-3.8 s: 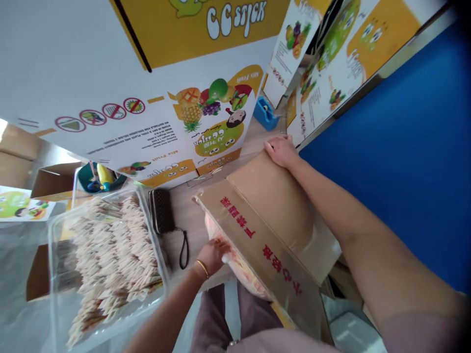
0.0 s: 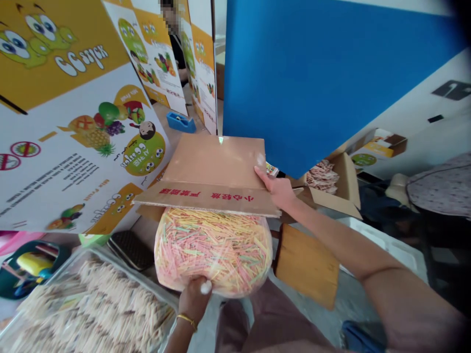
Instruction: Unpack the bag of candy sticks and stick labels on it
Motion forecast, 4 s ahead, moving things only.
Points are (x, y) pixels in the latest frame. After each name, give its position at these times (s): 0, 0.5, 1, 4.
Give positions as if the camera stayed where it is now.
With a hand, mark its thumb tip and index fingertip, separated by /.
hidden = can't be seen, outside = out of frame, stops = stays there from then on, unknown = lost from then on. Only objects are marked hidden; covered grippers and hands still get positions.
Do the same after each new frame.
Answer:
brown cardboard box with red lettering: (213, 176) (205, 166) (209, 169) (238, 163)
clear plastic bag of colorful candy sticks: (213, 249) (216, 236) (220, 245) (203, 236)
left hand: (207, 283)/(208, 289) (218, 273)/(219, 279) (214, 273)/(216, 278) (205, 280)/(201, 288)
right hand: (259, 191)/(258, 168) (251, 163)/(244, 149) (257, 170)/(250, 155) (287, 233)/(286, 231)

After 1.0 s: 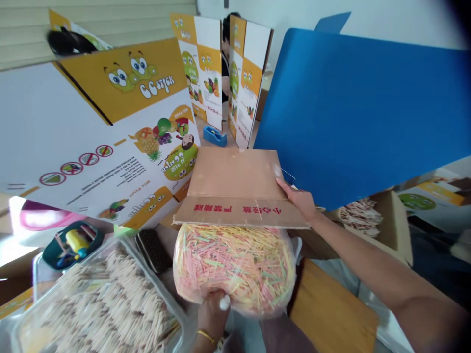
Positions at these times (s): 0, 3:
brown cardboard box with red lettering: (237, 186) (267, 185)
clear plastic bag of colorful candy sticks: (234, 267) (218, 252)
left hand: (224, 297)/(226, 303) (214, 302)/(208, 310)
right hand: (287, 196)/(282, 180) (311, 273)/(310, 270)

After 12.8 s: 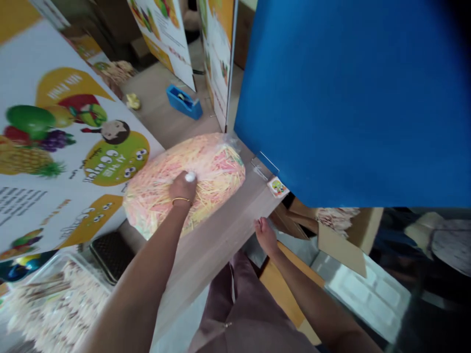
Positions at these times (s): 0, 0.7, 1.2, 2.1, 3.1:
clear plastic bag of colorful candy sticks: (185, 182) (185, 186) (188, 184) (191, 187) (195, 188)
left hand: (193, 175)/(190, 179) (189, 193)/(185, 184) (195, 206)/(184, 195) (203, 206)/(199, 195) (214, 219)/(202, 207)
right hand: (255, 215)/(253, 219) (202, 180)/(202, 181) (216, 187)/(215, 186) (218, 200)/(223, 200) unknown

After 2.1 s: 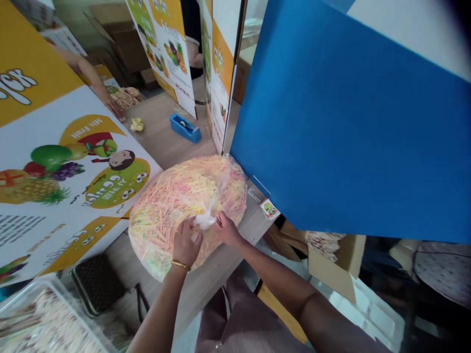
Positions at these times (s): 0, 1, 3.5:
left hand: (199, 230)/(196, 218) (209, 243)/(197, 230) (210, 203)/(207, 204)

